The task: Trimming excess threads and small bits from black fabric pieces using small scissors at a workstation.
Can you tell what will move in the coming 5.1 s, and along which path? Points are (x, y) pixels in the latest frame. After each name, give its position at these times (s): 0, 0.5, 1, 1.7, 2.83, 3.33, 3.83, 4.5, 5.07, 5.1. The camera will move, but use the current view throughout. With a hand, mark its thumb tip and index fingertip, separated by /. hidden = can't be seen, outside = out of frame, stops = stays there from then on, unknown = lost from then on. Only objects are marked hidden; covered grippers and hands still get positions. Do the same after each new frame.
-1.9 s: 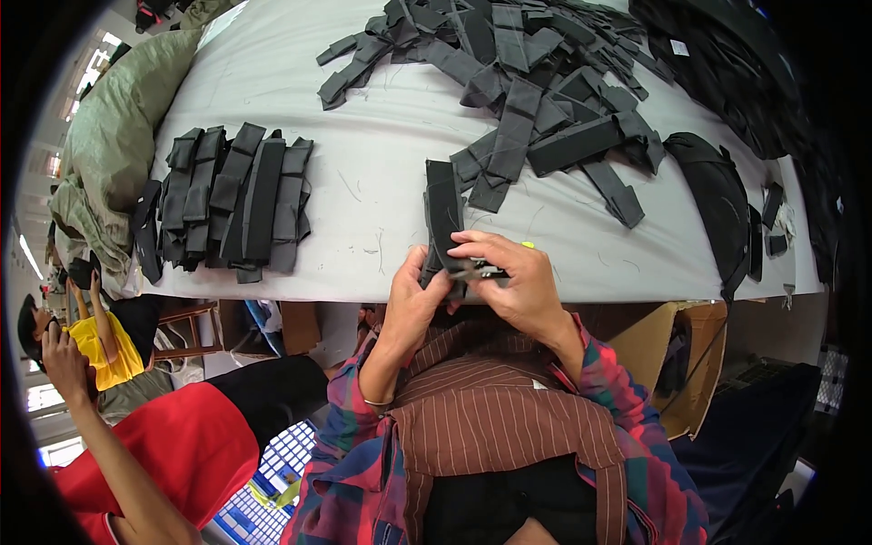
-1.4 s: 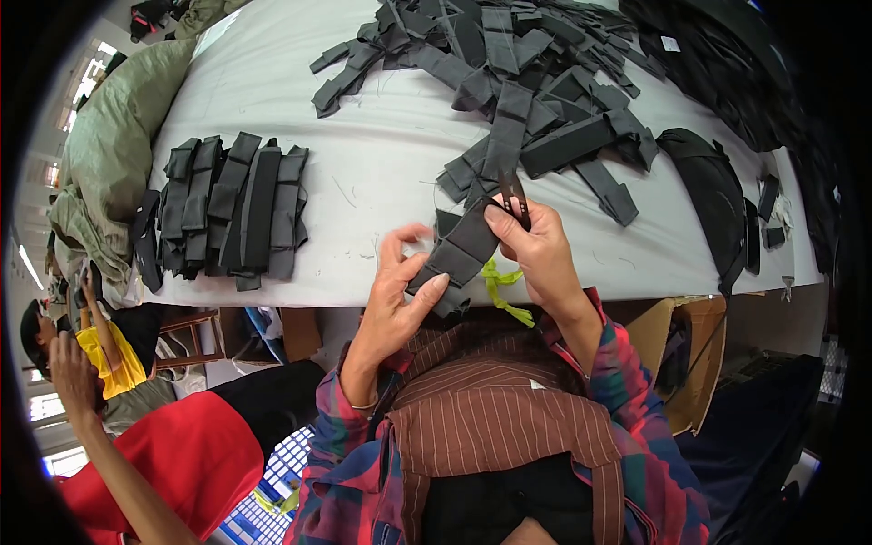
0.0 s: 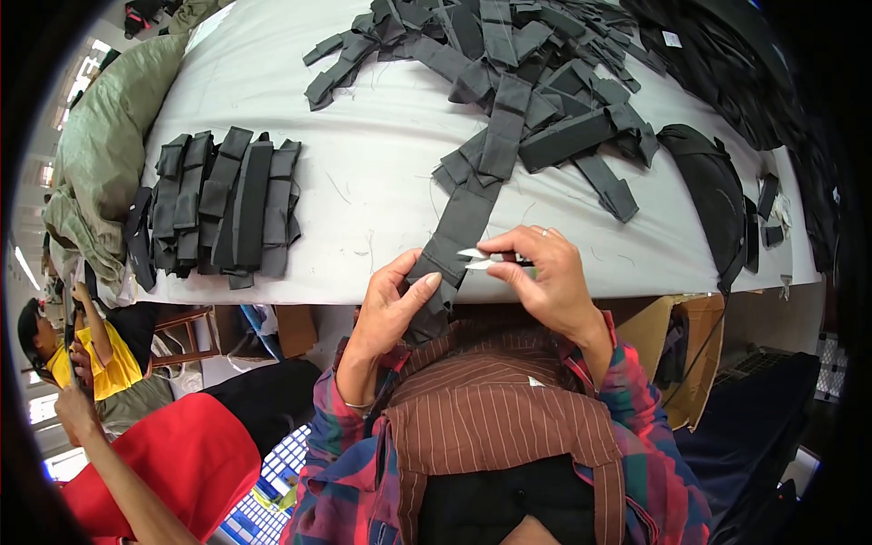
black fabric strap piece: (451, 248) (454, 262) (452, 261) (446, 223) (433, 230) (436, 229) (425, 228) (425, 230) (458, 270) (457, 270)
small thread snips with yellow-green ribbon: (493, 259) (483, 270) (471, 262) (499, 253) (471, 292) (485, 257) (492, 274) (480, 286) (515, 265) (515, 262)
left hand: (438, 276)/(446, 266) (443, 282)/(451, 270) (450, 286)/(453, 275) (420, 255)/(407, 250) (429, 273)/(444, 236) (446, 273)/(451, 243) (444, 267)/(439, 234) (446, 268)/(441, 234) (431, 266)/(425, 225) (425, 263)/(415, 219)
right hand: (496, 263)/(492, 249) (483, 281)/(484, 265) (471, 269)/(471, 254) (467, 258)/(475, 248) (477, 286)/(457, 272) (466, 267)/(465, 258) (486, 285)/(485, 264) (474, 294)/(481, 281) (489, 277)/(480, 264) (490, 274)/(482, 260)

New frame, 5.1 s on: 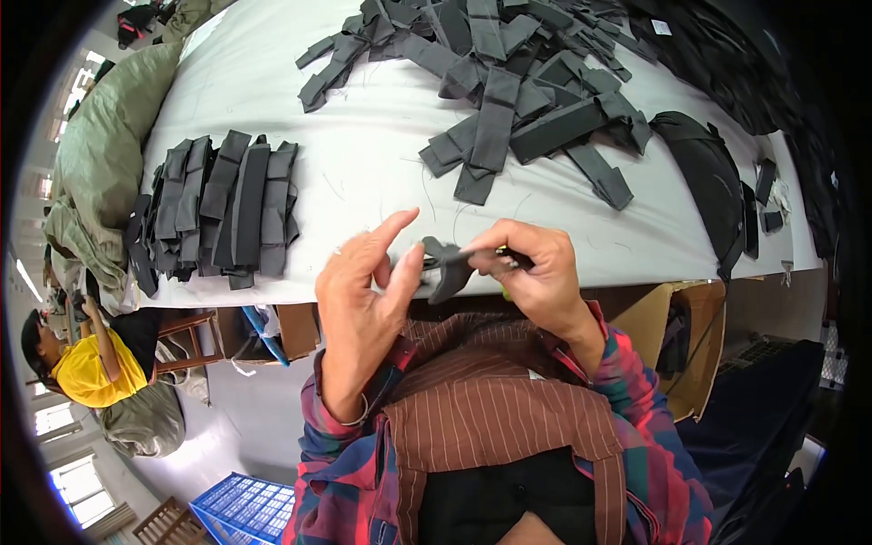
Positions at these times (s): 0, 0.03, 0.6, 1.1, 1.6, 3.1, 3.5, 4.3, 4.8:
black fabric strap piece: (447, 264) (446, 264) (433, 308) stops
small thread snips with yellow-green ribbon: (504, 256) (503, 253) (492, 234) (486, 238) (482, 240) (460, 271) (464, 260) (427, 282) (453, 250)
left hand: (420, 261)/(412, 221) (413, 259)/(402, 216) (421, 247)/(437, 248) (419, 247)/(439, 240) (419, 247)/(437, 241) (396, 233)/(400, 241) (393, 235)/(394, 252) (395, 240)/(391, 255) (396, 239)/(406, 241)
right hand: (479, 269)/(468, 256) (480, 266)/(470, 253) (491, 244)/(482, 220) (485, 246)/(482, 225) (484, 249)/(479, 228) (458, 274)/(456, 255) (457, 272)/(457, 258) (426, 292)/(428, 275) (432, 248)/(444, 244)

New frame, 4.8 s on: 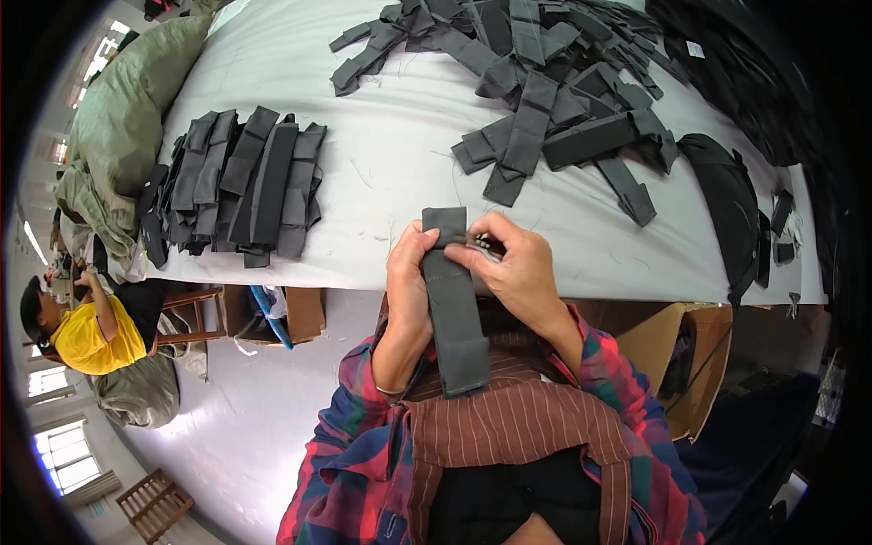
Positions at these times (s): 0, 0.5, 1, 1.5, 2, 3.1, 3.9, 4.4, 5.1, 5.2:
black fabric strap piece: (452, 300) (444, 299) (458, 322) (463, 322) (458, 284) (440, 212) (412, 220) (423, 227) stops
small thread snips with yellow-green ribbon: (484, 247) (469, 297) (500, 244) (493, 276) (528, 250) (488, 284) (513, 251) (501, 245) (474, 240) (471, 239)
left hand: (428, 228)/(438, 232) (413, 222)/(441, 228) (423, 230)/(455, 216) (467, 336)/(472, 273) (470, 325)/(446, 218) (411, 211)/(397, 200) (417, 236)/(398, 196) (446, 262)/(401, 209) (449, 269)/(396, 213) (449, 270)/(395, 214)
right hand: (464, 242)/(476, 240) (447, 305)/(459, 291) (478, 261)/(478, 252) (465, 284)/(460, 252) (509, 273)/(492, 270) (490, 280)/(484, 263) (491, 261)/(495, 222) (496, 254)/(500, 240) (468, 248)/(475, 238) (467, 246)/(474, 239)

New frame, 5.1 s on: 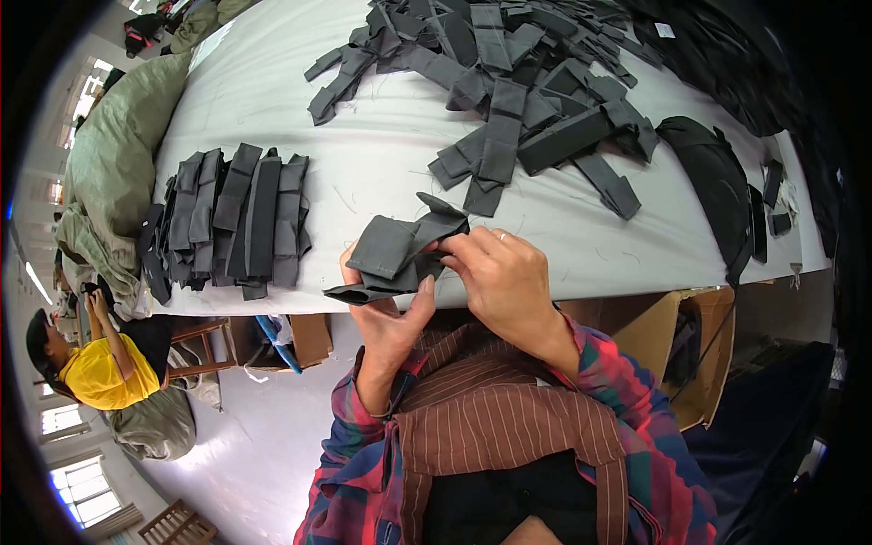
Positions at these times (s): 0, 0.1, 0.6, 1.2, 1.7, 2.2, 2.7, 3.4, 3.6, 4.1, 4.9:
black fabric strap piece: (402, 249) (402, 250) (400, 250) (424, 232) (410, 272) (434, 293) (438, 299) (439, 311) (443, 315) (428, 321) (436, 340)
small thread snips with yellow-green ribbon: (452, 253) (450, 253) (451, 249) (469, 243) (485, 238) (465, 244) (464, 250) (455, 268) (465, 245) (471, 239) (518, 197)
left hand: (432, 284)/(375, 236) (432, 285)/(374, 238) (436, 282)/(378, 233) (456, 264)/(393, 207) (399, 258)/(384, 217) (419, 266)/(409, 229) (427, 273)/(416, 231) (430, 278)/(422, 237) (436, 289)/(430, 241) (430, 306)/(433, 247) (439, 332)/(462, 285)
right hand: (448, 262)/(453, 251) (447, 260)/(453, 253) (449, 255)/(452, 253) (475, 252)/(472, 247) (484, 247)/(477, 230) (473, 251)/(463, 236) (470, 254)/(466, 241) (464, 265)/(460, 257) (470, 251)/(466, 239) (475, 242)/(472, 230) (515, 204)/(499, 177)

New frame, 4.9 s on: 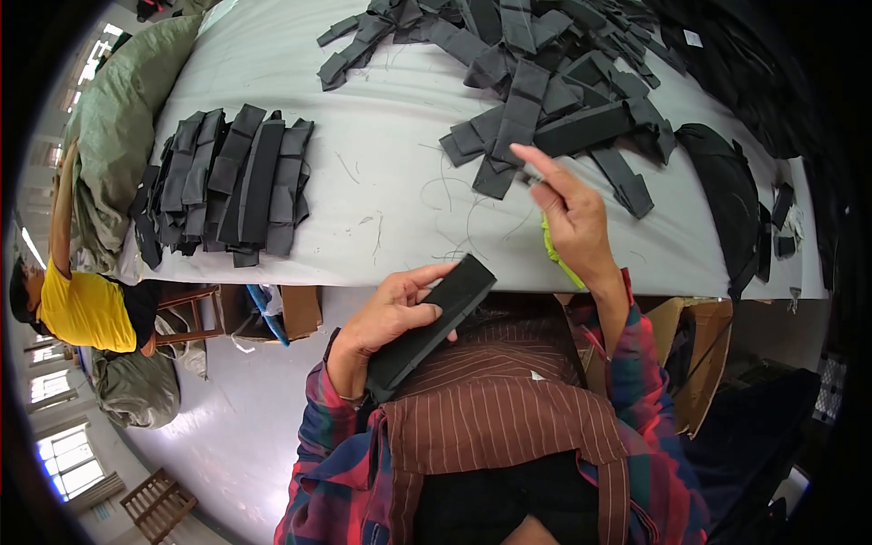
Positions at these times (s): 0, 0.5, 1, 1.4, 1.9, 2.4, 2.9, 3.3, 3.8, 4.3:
black fabric strap piece: (433, 324) (429, 329) (422, 331) (427, 320) (422, 293) (430, 274) (438, 304) (434, 309) stops
small thread snips with yellow-green ribbon: (534, 184) (487, 262) (487, 260) (504, 238) (518, 234) (504, 265) (498, 231) (490, 231) (496, 225) (487, 238)
left hand: (438, 317)/(465, 269) (430, 321)/(463, 272) (425, 321)/(461, 270) (432, 312)/(464, 268) (425, 282)/(452, 252) (423, 263)/(448, 237) (441, 284)/(447, 227) (440, 292)/(448, 232) (442, 299)/(454, 239) (445, 296)/(457, 240)
right hand: (530, 191)/(517, 161) (496, 263)/(481, 250) (497, 262)/(487, 252) (497, 255)/(492, 236) (498, 244)/(501, 246) (483, 274)/(481, 263) (498, 239)/(495, 215) (492, 238)/(487, 216) (504, 235)/(474, 222) (497, 242)/(485, 217)

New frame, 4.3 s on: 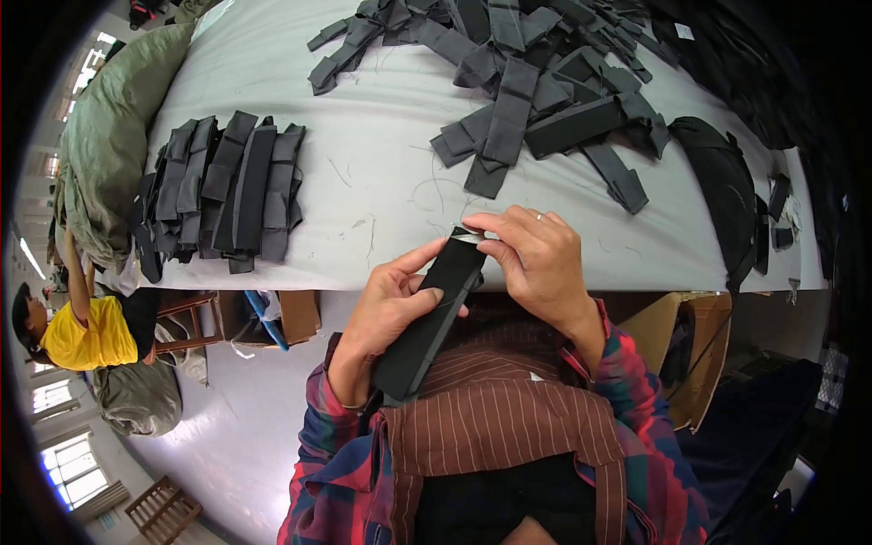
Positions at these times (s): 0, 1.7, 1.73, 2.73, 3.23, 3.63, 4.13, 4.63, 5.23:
black fabric strap piece: (429, 316) (450, 259) (450, 259) (438, 272) (436, 276) (442, 276) (438, 264) (430, 252) (421, 243)
small thread snips with yellow-green ribbon: (478, 237) (456, 261) (455, 261) (506, 224) (489, 241) (480, 248) (477, 264) (471, 273) (511, 234)
left hand: (438, 297)/(449, 241) (451, 273)/(448, 216) (451, 273)/(448, 216) (408, 268)/(434, 235) (377, 244)/(417, 223) (427, 263)/(425, 224) (416, 273)/(411, 240) (387, 259)/(410, 250) (383, 273)/(375, 231)
right hand: (488, 241)/(475, 216) (466, 264)/(465, 253) (466, 264)/(465, 254) (501, 229)/(495, 212) (479, 252)/(479, 226) (473, 253)/(473, 241) (468, 271)/(458, 251) (468, 280)/(460, 259) (489, 247)/(493, 212)

